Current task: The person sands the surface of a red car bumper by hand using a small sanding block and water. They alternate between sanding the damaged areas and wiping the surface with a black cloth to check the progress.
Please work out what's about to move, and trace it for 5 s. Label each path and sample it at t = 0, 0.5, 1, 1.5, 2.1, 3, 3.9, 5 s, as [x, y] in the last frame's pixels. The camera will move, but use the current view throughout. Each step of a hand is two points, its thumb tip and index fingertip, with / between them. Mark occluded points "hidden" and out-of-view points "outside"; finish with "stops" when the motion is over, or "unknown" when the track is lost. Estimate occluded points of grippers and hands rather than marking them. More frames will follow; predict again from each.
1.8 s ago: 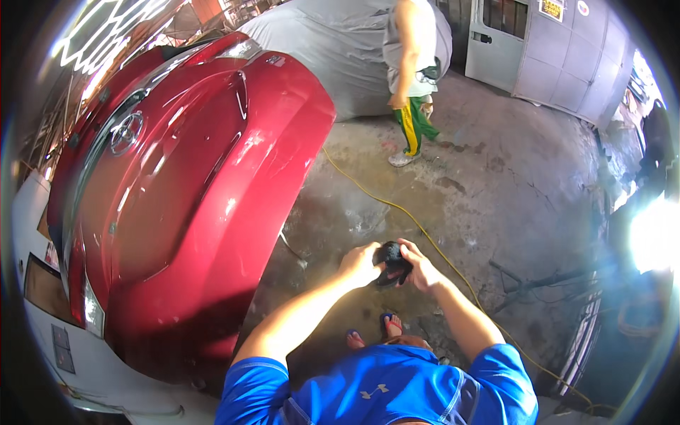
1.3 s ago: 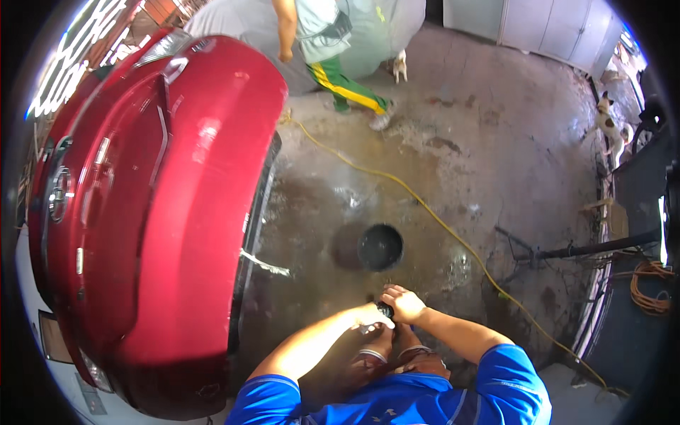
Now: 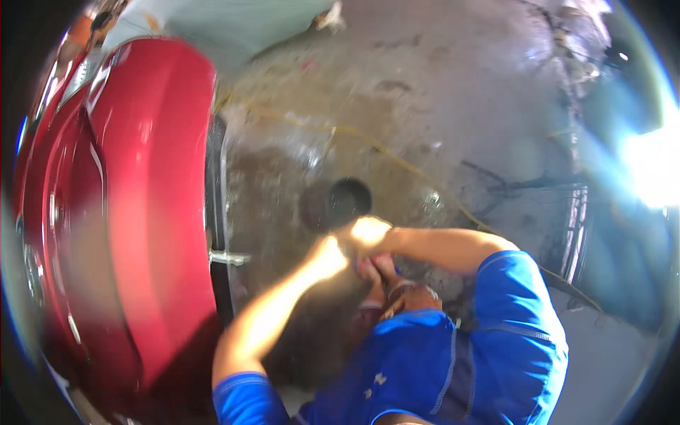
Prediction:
black cloth: [348, 244] [409, 232] [507, 231] [453, 226] [350, 316] [297, 351] [193, 398] [190, 390]
left hand: [346, 259]/[341, 254] [400, 224]/[398, 217] [511, 211]/[509, 206] [465, 210]/[447, 204] [324, 315]/[315, 311] [297, 373]/[283, 367] [177, 400]/[164, 421] [187, 344]/[149, 359]
right hand: [354, 253]/[342, 246] [397, 254]/[403, 251] [496, 257]/[494, 239] [448, 252]/[440, 241] [345, 320]/[347, 318] [305, 320]/[300, 319] [219, 401]/[204, 400] [282, 369]/[271, 367]

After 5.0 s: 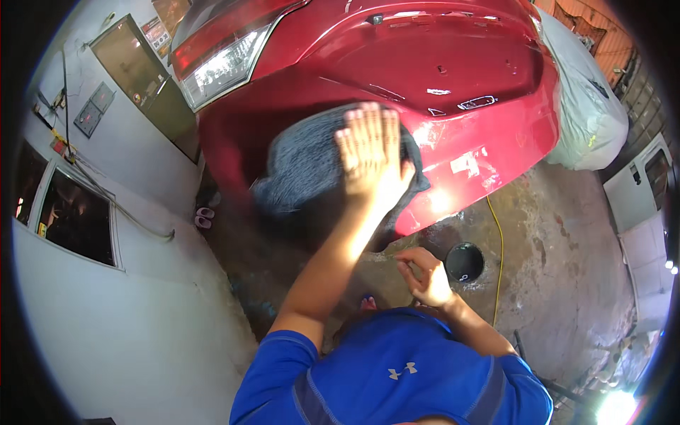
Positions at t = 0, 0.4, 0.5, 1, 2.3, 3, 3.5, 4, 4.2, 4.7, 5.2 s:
black cloth: [324, 165] [407, 185] [362, 177] [497, 149] [540, 131] [542, 81] [533, 74] [531, 82] [541, 104] [529, 82] [484, 143]
left hand: [410, 162]/[388, 113] [338, 174]/[357, 156] [283, 178]/[295, 163] [222, 166]/[204, 154] [232, 107]/[200, 109] [215, 116]/[193, 115] [207, 125]/[189, 126] [214, 126]/[197, 130] [214, 129]/[197, 132] [220, 124]/[205, 128] [401, 105]/[383, 98]
right hand: [401, 268]/[400, 257] [347, 213]/[349, 180] [337, 214]/[337, 188] [460, 160]/[467, 159] [530, 127]/[531, 129] [532, 67]/[528, 72] [520, 44]/[516, 55] [544, 57]/[540, 61] [534, 94]/[532, 97] [522, 57]/[524, 72] [465, 171]/[461, 139]

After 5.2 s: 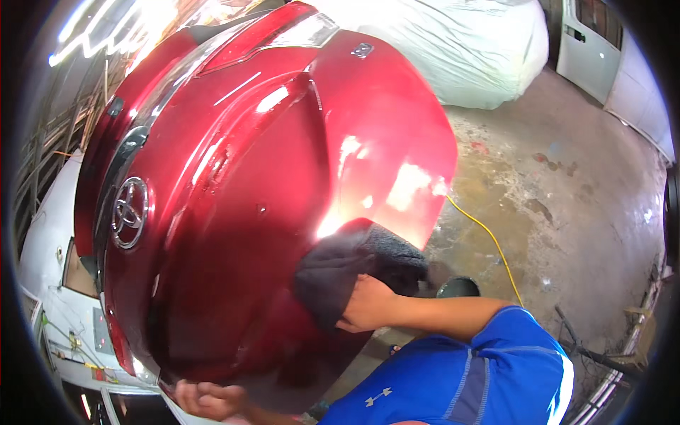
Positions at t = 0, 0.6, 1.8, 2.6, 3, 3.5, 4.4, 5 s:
black cloth: [351, 266] [268, 309] hidden hidden hidden [256, 342] [292, 319] [294, 321]
small sanding block with sandpaper: hidden hidden [469, 308] [463, 293] [460, 304] [464, 303] [360, 116] [335, 72]
left hand: [211, 387]/[201, 387] [300, 301]/[257, 296] [317, 304]/[298, 298] [315, 305]/[294, 296] [306, 309]/[281, 301] [263, 322]/[232, 323] [310, 312]/[276, 305] [315, 317]/[275, 315]
right hand: [339, 323]/[314, 297] [295, 372]/[289, 359] [451, 319]/[450, 315] [457, 299]/[457, 297] [462, 303]/[463, 301] [467, 305]/[467, 302] [346, 121]/[358, 112] [321, 83]/[333, 76]

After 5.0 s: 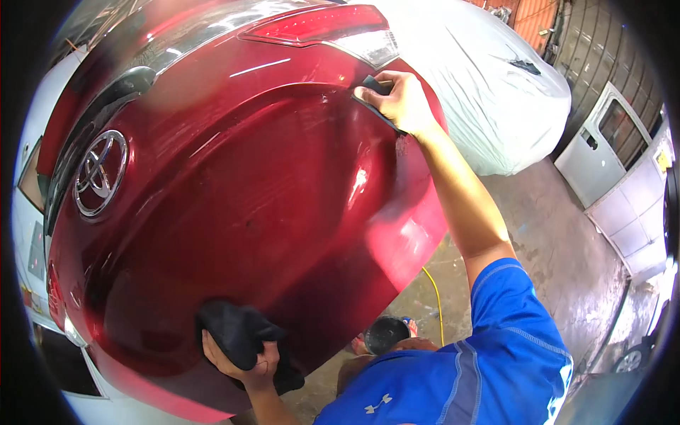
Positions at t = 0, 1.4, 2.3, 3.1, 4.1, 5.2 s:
black cloth: [242, 336] [244, 339] [247, 335] [245, 338] [301, 278] [252, 349]
small sanding block with sandpaper: [376, 96] [370, 105] [368, 113] [362, 118] [385, 135] [369, 129]
left hand: [264, 336]/[224, 325] [267, 336]/[227, 327] [274, 334]/[237, 322] [275, 335]/[240, 322] [334, 287]/[314, 255] [269, 336]/[209, 345]
right hand: [358, 100]/[371, 97] [355, 118]/[369, 113] [357, 113]/[370, 104] [354, 116]/[368, 107] [372, 130]/[391, 124] [354, 127]/[372, 121]

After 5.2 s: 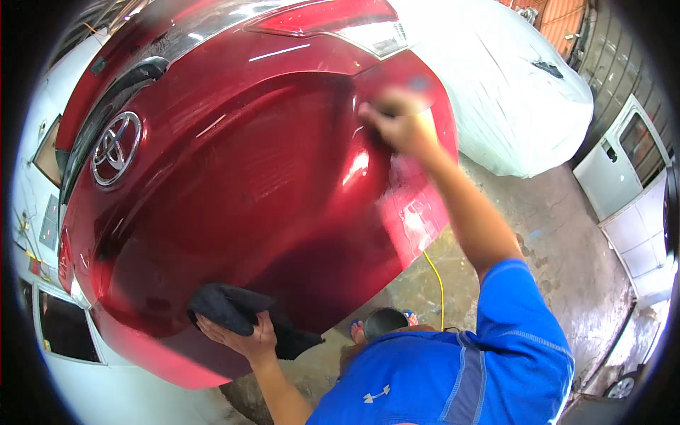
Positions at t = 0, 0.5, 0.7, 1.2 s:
black cloth: [246, 314] [258, 287] stops
small sanding block with sandpaper: [380, 115] [391, 89] [392, 86] [373, 81]
left hand: [265, 304]/[207, 305] [287, 282]/[226, 276] [286, 281]/[232, 272] [284, 282]/[228, 277]
right hand: [366, 112]/[385, 107] [367, 83]/[391, 79] [365, 79]/[388, 72] [367, 76]/[383, 74]

